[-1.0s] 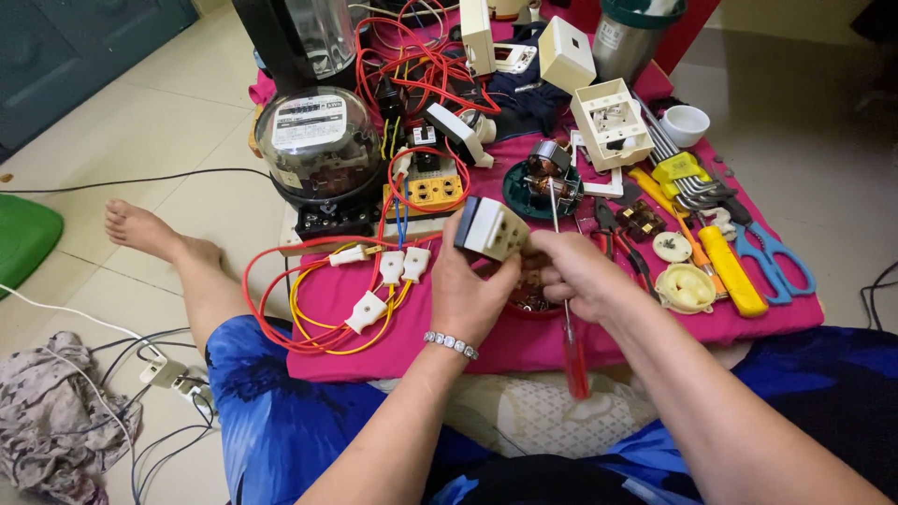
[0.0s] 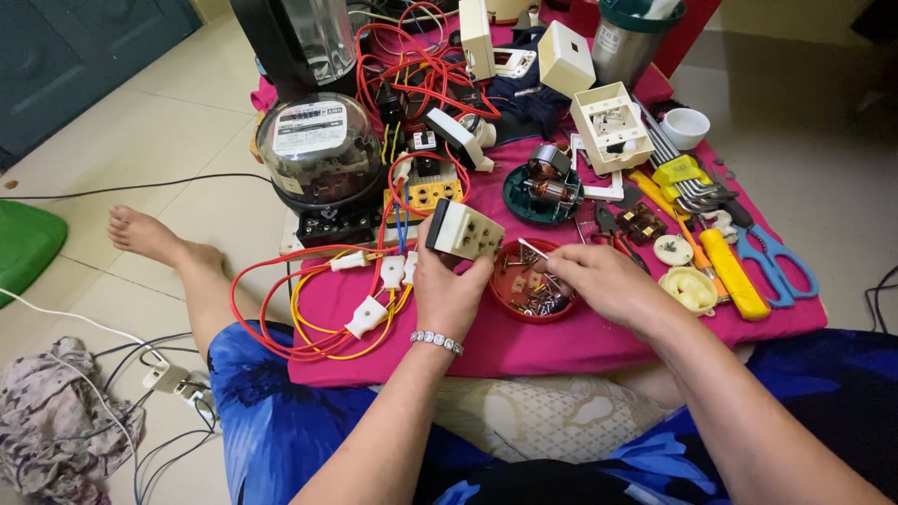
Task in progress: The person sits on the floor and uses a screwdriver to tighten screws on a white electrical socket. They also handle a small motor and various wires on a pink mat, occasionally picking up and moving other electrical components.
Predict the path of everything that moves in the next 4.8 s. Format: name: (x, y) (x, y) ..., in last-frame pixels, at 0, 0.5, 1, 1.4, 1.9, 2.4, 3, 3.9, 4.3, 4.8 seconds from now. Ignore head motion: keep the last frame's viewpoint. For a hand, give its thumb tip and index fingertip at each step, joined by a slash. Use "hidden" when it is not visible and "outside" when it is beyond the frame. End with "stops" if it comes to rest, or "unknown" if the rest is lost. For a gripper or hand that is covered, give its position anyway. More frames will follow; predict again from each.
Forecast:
white electrical socket with dark base: (466, 231) (471, 232) (474, 232) (475, 232) (476, 232) stops
red-handled screwdriver: (606, 289) (611, 302) (612, 304) (612, 303) (614, 303) (615, 304) (619, 305) (579, 311) (580, 296) (574, 313)
left hand: (492, 258)/(448, 213) (499, 257)/(456, 212) (500, 259)/(460, 210) (499, 260)/(460, 207) (501, 260)/(459, 210) (502, 260)/(468, 211) (503, 262)/(472, 209) (508, 265)/(475, 213) (511, 263)/(469, 214) (505, 262)/(467, 212)
right hand: (551, 263)/(540, 276) (549, 276)/(539, 272) (548, 279)/(539, 275) (549, 277)/(541, 273) (549, 276)/(541, 273) (553, 282)/(547, 284) (550, 280)/(544, 271) (524, 251)/(525, 264) (524, 260)/(523, 254) (514, 248)/(518, 265)

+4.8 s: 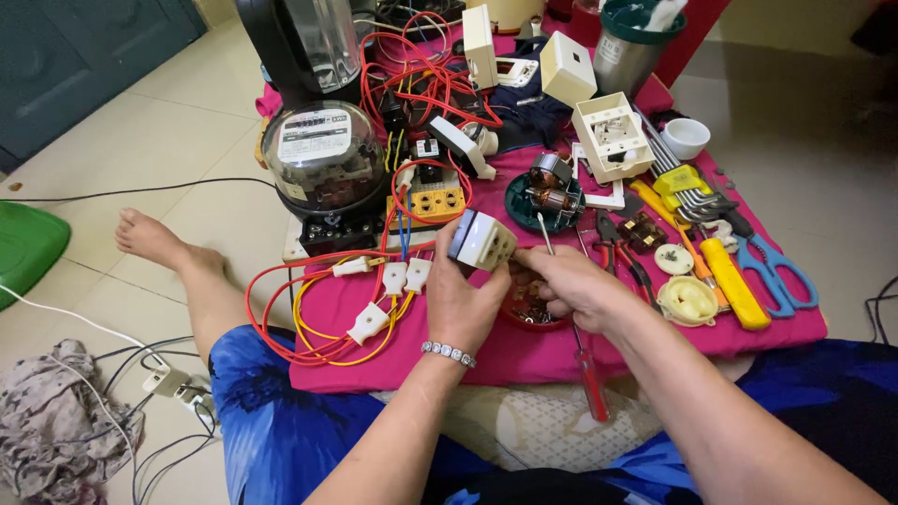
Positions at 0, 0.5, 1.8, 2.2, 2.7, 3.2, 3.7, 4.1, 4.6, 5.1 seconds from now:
red-handled screwdriver: (574, 320) (572, 320) (566, 322) (571, 309) (567, 319) (568, 323) (570, 324) (568, 323) (568, 318) (574, 300)
right hand: (514, 255)/(519, 271) (516, 263)/(522, 267) (512, 259)/(522, 262) (519, 263)/(517, 261) (516, 263)/(518, 265) (517, 262)/(523, 263) (516, 252)/(518, 261) (519, 257)/(523, 258) stops

